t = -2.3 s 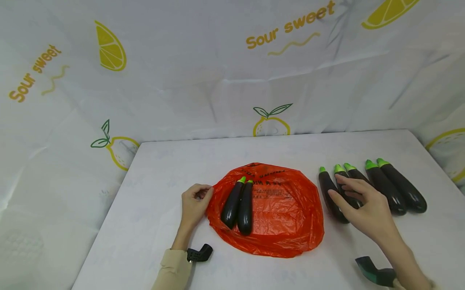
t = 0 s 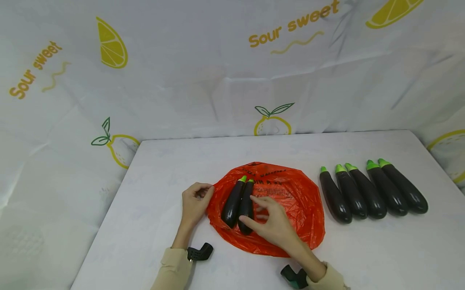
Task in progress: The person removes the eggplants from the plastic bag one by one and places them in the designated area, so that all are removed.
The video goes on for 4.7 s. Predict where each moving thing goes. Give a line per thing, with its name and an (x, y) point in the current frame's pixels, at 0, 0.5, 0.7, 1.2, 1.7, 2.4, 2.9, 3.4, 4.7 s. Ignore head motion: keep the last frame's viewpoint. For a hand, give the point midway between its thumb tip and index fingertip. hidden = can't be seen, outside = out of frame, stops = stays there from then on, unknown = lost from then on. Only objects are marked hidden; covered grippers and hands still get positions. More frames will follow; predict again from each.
dark purple eggplant with green stem: (246, 209) (247, 208) (247, 208) (249, 207) (252, 206) (255, 205) (265, 205) (272, 207) (323, 227)
right hand: (250, 209) (248, 209) (248, 208) (252, 208) (254, 209) (258, 211) (269, 212) (276, 212) (329, 238)

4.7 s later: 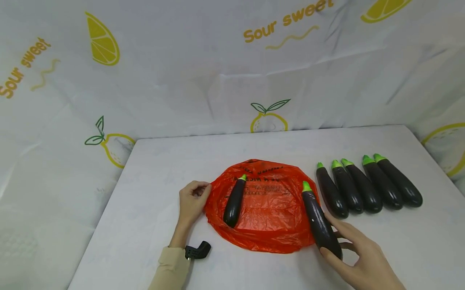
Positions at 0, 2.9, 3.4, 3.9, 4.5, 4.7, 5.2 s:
dark purple eggplant with green stem: (320, 223) hidden hidden (370, 250) stops

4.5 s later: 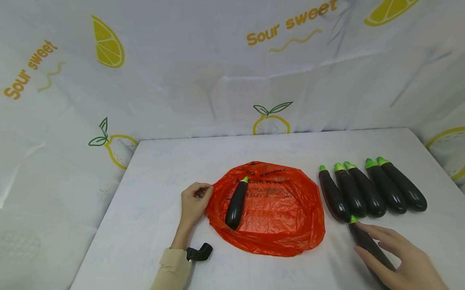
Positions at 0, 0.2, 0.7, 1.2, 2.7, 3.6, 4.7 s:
right hand: (359, 241) (352, 237) (333, 225) (310, 212) (241, 208) (235, 205) (239, 205)

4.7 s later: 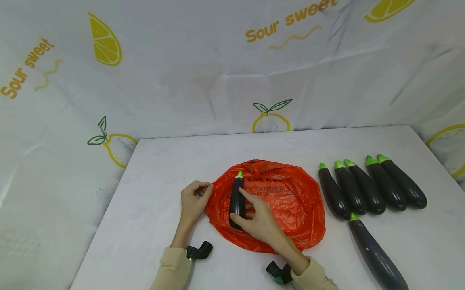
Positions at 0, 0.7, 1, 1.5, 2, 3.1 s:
dark purple eggplant with green stem: (237, 202) (241, 204) (243, 204) (257, 202) (267, 203) (313, 208)
right hand: (239, 203) (243, 204) (246, 205) (261, 205) (271, 207) (316, 216)

